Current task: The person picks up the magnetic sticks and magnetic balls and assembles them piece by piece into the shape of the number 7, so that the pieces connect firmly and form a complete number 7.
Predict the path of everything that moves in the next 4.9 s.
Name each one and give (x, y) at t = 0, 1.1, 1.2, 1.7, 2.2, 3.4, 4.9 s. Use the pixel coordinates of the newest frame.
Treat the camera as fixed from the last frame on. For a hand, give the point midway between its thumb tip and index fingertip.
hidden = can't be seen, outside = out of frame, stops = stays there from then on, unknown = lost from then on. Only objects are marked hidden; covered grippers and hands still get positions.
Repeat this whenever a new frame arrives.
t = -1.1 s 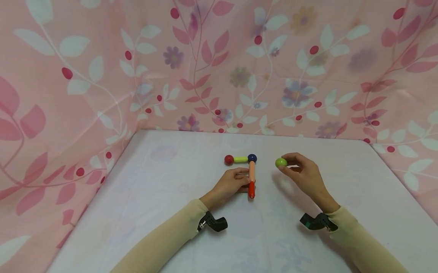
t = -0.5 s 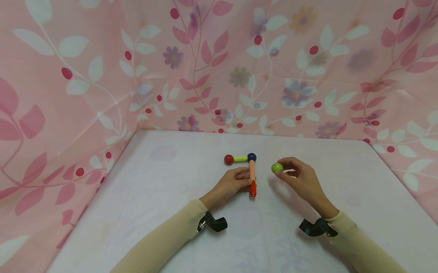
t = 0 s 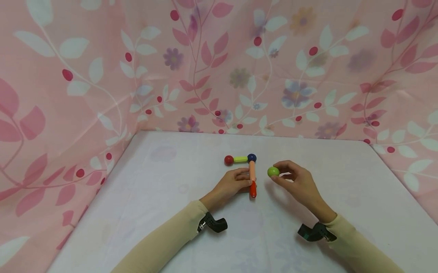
green magnetic ball: (273, 172) (266, 181) (266, 181) (264, 184) (260, 190) (255, 199) (254, 201)
right hand: (272, 173) (264, 183) (264, 184) (263, 186) (260, 193) (255, 201) (252, 204)

